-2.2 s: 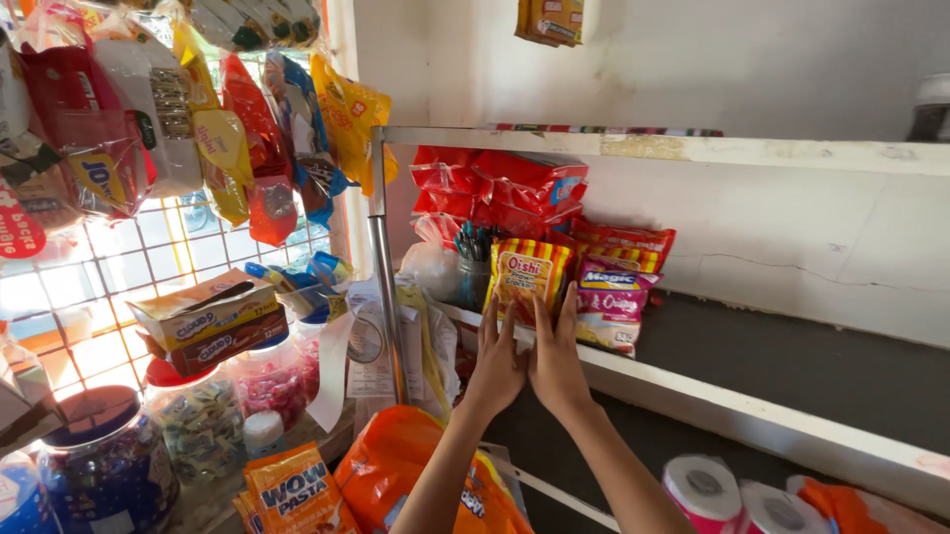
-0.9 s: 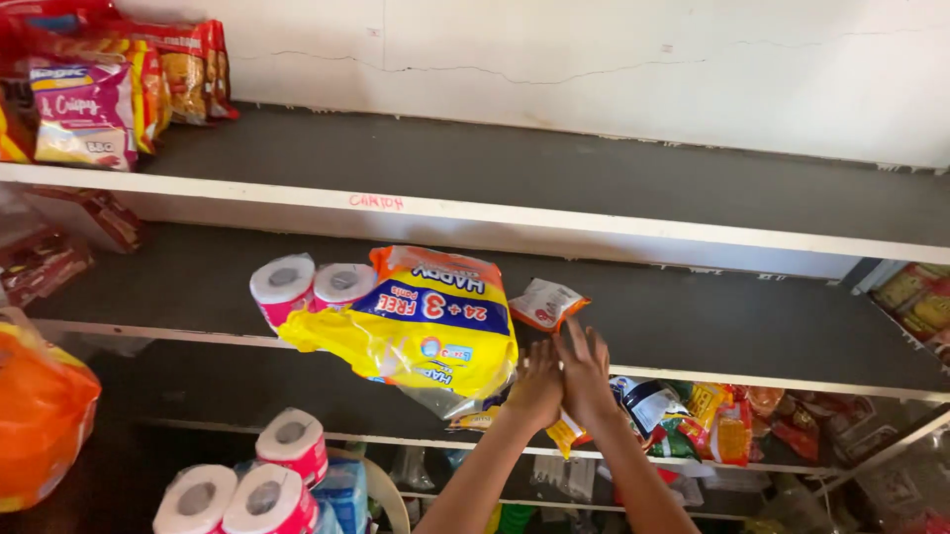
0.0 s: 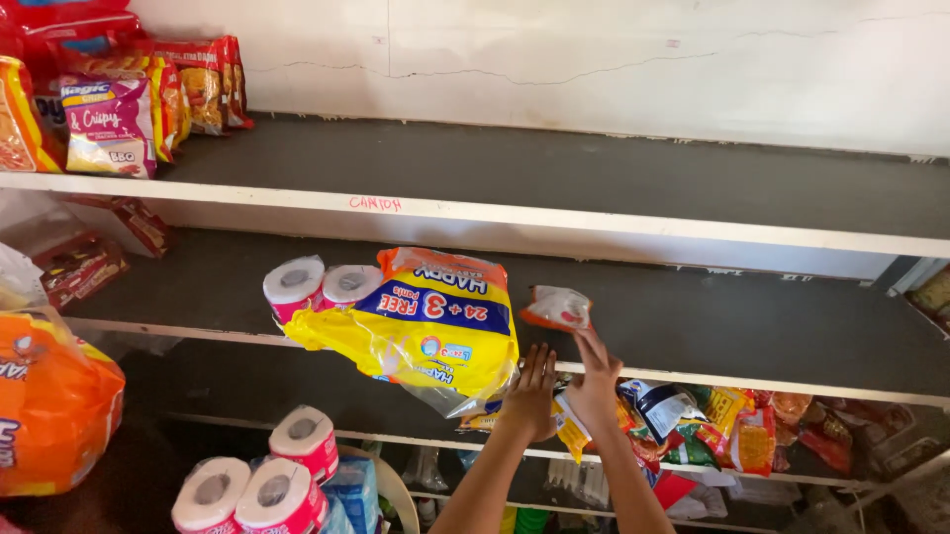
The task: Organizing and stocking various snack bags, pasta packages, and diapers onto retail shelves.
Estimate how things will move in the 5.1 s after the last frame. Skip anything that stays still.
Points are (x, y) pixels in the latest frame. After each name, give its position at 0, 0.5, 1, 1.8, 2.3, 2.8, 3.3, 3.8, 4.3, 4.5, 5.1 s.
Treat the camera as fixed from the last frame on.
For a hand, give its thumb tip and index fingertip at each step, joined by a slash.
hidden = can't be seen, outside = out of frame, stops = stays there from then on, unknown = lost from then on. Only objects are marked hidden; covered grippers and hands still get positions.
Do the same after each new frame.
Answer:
orange Oishi prawn cracker bag: (557, 309) (578, 335) (555, 414) (515, 487) (513, 507) (482, 486) (313, 273) (243, 102) (246, 104) (242, 103) (180, 93)
left hand: (550, 418)/(548, 350) (576, 386)/(531, 321) (552, 415)/(541, 376) (506, 457)/(499, 438) (492, 465)/(493, 453) (444, 441)/(451, 446) (241, 318)/(259, 291) (199, 179)/(184, 145) (244, 176)/(214, 146) (244, 174)/(213, 141) (212, 160)/(221, 156)
right hand: (580, 380)/(575, 331) (643, 400)/(618, 353) (595, 385)/(592, 357) (544, 454)/(539, 445) (556, 457)/(545, 479) (491, 502)/(500, 470) (323, 298)/(348, 252) (248, 120)/(280, 89) (241, 106)/(272, 91) (227, 115)/(275, 93) (159, 98)/(130, 74)

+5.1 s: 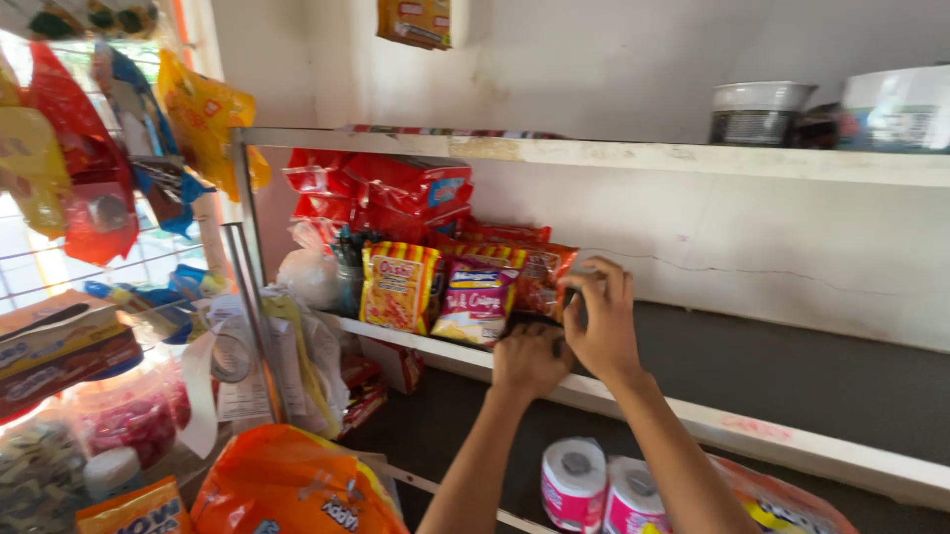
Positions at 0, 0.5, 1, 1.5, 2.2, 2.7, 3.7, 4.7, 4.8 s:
opened yellow and orange Happy diaper pack: (779, 507) (779, 507) outside outside outside outside (718, 293) (686, 274) (688, 267)
left hand: (564, 342)/(560, 337) (628, 471)/(622, 441) outside outside outside outside (696, 221)/(676, 222) (646, 324)/(595, 267) (655, 315)/(611, 257)
right hand: (576, 300)/(567, 282) (832, 531)/(817, 521) outside outside outside outside (775, 392)/(809, 341) (687, 362)/(684, 313) (676, 364)/(679, 318)

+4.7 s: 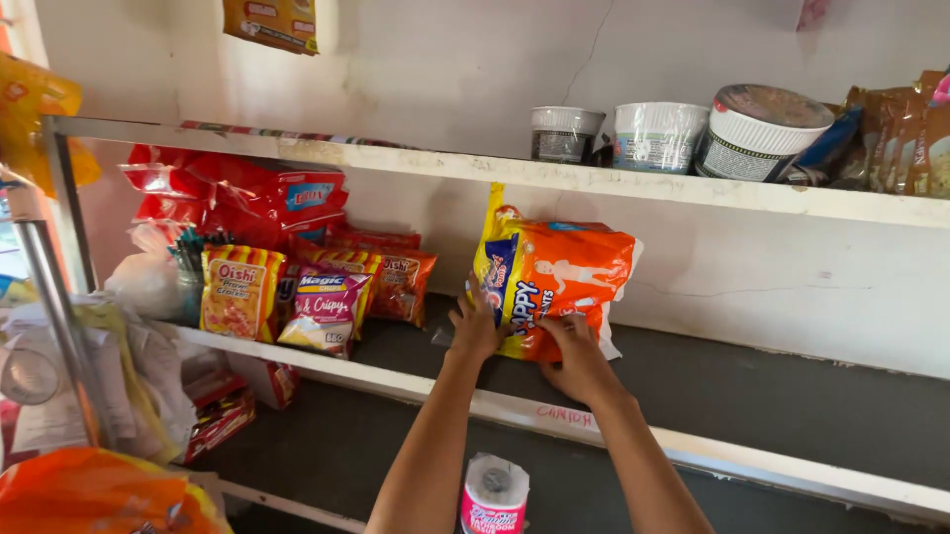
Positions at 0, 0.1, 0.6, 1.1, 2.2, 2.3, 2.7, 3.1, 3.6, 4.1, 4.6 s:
orange Happy Baby Pants pack with yellow stripe: (104, 497) (104, 497) (104, 497) (104, 497) (104, 497) (104, 497) (104, 497) outside outside outside (242, 532)
left hand: (516, 332)/(469, 278) (522, 323)/(481, 268) (528, 353)/(517, 317) (518, 331)/(522, 300) (518, 359)/(522, 321) (510, 373)/(513, 331) outside/(304, 524) outside outside outside outside
right hand: (542, 367)/(541, 321) (535, 369)/(540, 326) (565, 349)/(550, 315) (571, 339)/(565, 298) (572, 341)/(561, 324) (576, 342)/(566, 326) (431, 493)/(415, 481) outside/(218, 500) outside/(201, 519) outside/(175, 530) (217, 517)/(246, 525)

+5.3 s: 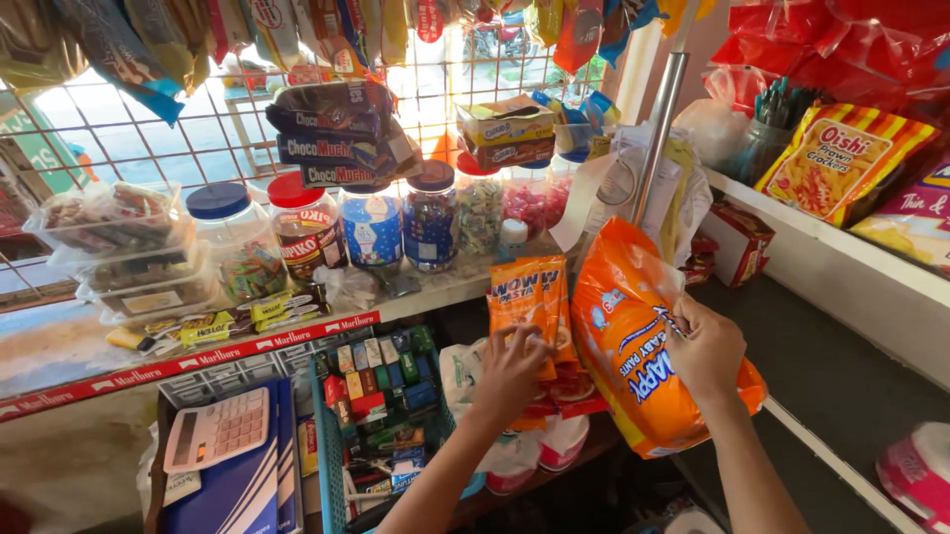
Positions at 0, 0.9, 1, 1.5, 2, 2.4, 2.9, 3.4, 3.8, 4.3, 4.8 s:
orange Happy Baby Pants pack with yellow stripe: (653, 341) (655, 342) (655, 342) (643, 328) (642, 330) (656, 333) (708, 347) (916, 471) outside outside outside
orange Wow Pasta packet: (515, 314) (469, 328) (470, 329) (423, 362) stops
orange Wow Pasta packet: (549, 304) (514, 309) (514, 310) (502, 303) (489, 325) (464, 338) (474, 334) stops
orange Wow Pasta packet: hidden (554, 313) (554, 313) (542, 306) (533, 314) (512, 322) (504, 317) (538, 315) stops
left hand: (536, 384)/(551, 353) (524, 376)/(513, 347) (520, 374)/(511, 347) (553, 370)/(552, 327) (524, 373)/(528, 361) (508, 379)/(511, 366) (568, 374)/(547, 330) (727, 382)/(740, 327) (909, 424)/(943, 420) outside outside
right hand: (668, 323)/(691, 327) (675, 318)/(693, 325) (675, 319)/(691, 326) (660, 324)/(680, 331) (669, 331)/(692, 342) (690, 317)/(709, 333) (782, 332)/(799, 346) outside outside unknown

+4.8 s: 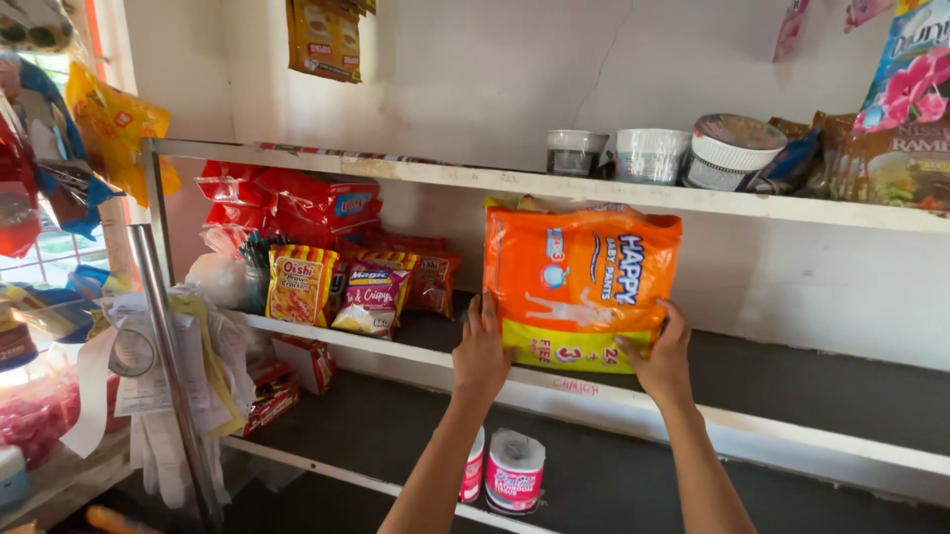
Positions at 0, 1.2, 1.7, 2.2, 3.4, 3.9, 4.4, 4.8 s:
orange Wow Pasta packet: hidden hidden hidden outside (165, 533) (222, 483) (303, 420) (454, 335)
left hand: (519, 349)/(483, 289) (522, 338)/(483, 297) (515, 339)/(477, 310) (459, 482)/(455, 422) outside/(150, 524) (220, 525)/(173, 502) (321, 461)/(318, 448) (444, 415)/(431, 372)
right hand: (616, 339)/(665, 300) (622, 333)/(669, 317) (643, 345)/(667, 327) (584, 414)/(594, 393) outside/(182, 533) (257, 452)/(258, 459) (349, 448)/(370, 412) (457, 378)/(463, 370)

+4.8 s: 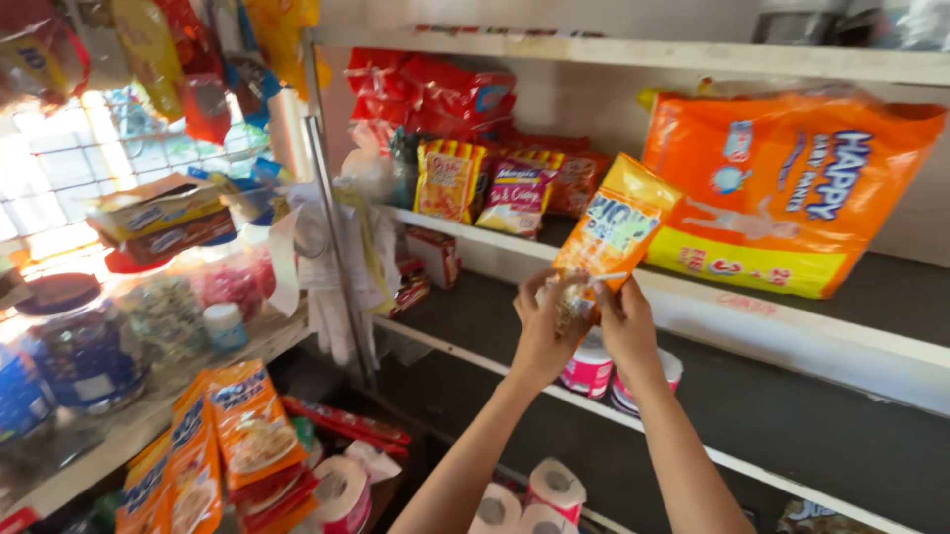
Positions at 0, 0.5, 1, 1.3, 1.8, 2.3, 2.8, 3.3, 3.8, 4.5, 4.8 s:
opened yellow and orange Happy diaper pack: (653, 98) (653, 98) (653, 98) (653, 98) (669, 95) (740, 153) (785, 170) (809, 171) (817, 174) (783, 155) (762, 157)
orange Happy Baby Pants pack with yellow stripe: (779, 193) (779, 193) (779, 193) (779, 193) (781, 188) (922, 210) outside outside outside outside outside
orange Wow Pasta packet: (612, 237) (617, 157) (582, 168) (589, 172) (583, 178) stops
left hand: (584, 317)/(574, 274) (578, 202)/(574, 184) (568, 214)/(584, 185) (584, 219)/(595, 202) (635, 168)/(661, 177) (731, 187)/(736, 199) (762, 227)/(753, 229) (784, 284)/(755, 253) (781, 290)/(755, 263) (732, 230)/(693, 219) (722, 183)/(687, 188)
right hand: (598, 283)/(601, 276) (606, 241)/(608, 219) (583, 249)/(582, 233) (608, 254)/(603, 242) (741, 282)/(729, 262) (890, 327)/(867, 303) (920, 336)/(902, 317) (914, 335)/(893, 316) (926, 342)/(904, 321) (937, 339)/(924, 313) (931, 339)/(918, 311)

